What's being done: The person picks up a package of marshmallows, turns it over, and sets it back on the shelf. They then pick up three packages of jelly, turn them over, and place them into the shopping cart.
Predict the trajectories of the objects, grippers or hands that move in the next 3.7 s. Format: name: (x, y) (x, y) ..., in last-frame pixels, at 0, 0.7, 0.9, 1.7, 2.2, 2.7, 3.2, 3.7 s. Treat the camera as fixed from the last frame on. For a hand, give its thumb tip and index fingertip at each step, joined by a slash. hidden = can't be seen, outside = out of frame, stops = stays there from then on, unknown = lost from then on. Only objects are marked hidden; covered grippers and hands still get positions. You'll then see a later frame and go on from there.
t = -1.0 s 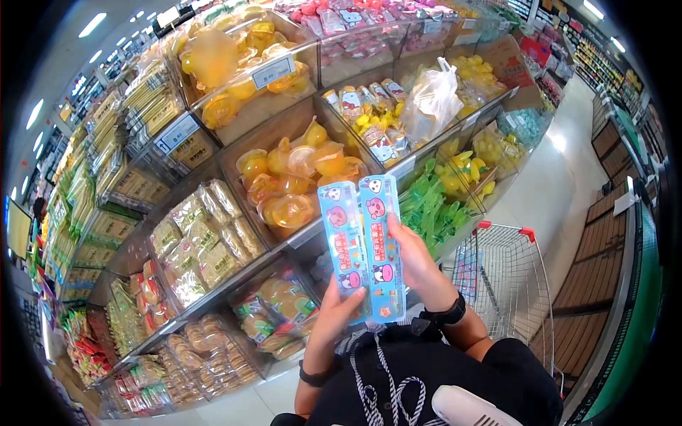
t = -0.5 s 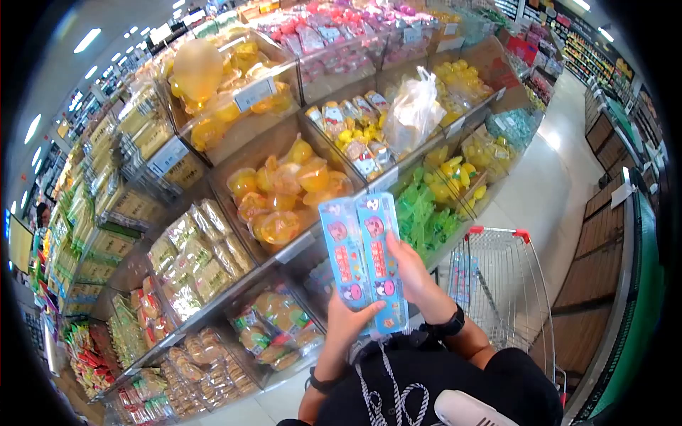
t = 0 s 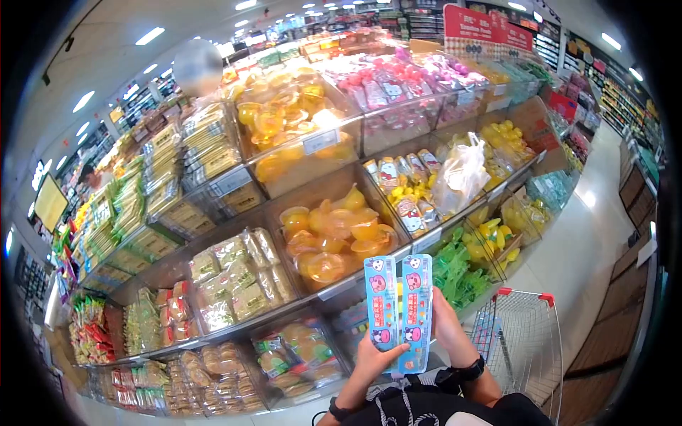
two blue cartoon jelly packages: (399, 312) (386, 310) (400, 307) (405, 302) (400, 302) (391, 302) (389, 307) (399, 292)
wire shopping cart with red corners: (519, 349) (515, 348) (512, 347) (500, 346) (490, 339) (494, 328) (509, 333) (512, 342)
left hand: (405, 345)/(389, 324) (396, 343)/(382, 324) (406, 341)/(394, 320) (403, 339)/(393, 313) (400, 339)/(387, 312) (399, 337)/(380, 319) (402, 332)/(384, 321) (412, 322)/(395, 307)
right hand: (433, 292)/(418, 287) (484, 357)/(487, 353) (484, 360)/(486, 356) (462, 382)/(463, 381) (459, 371)/(462, 370) (467, 341)/(470, 341) (481, 352)/(484, 348) (477, 357)/(478, 357)

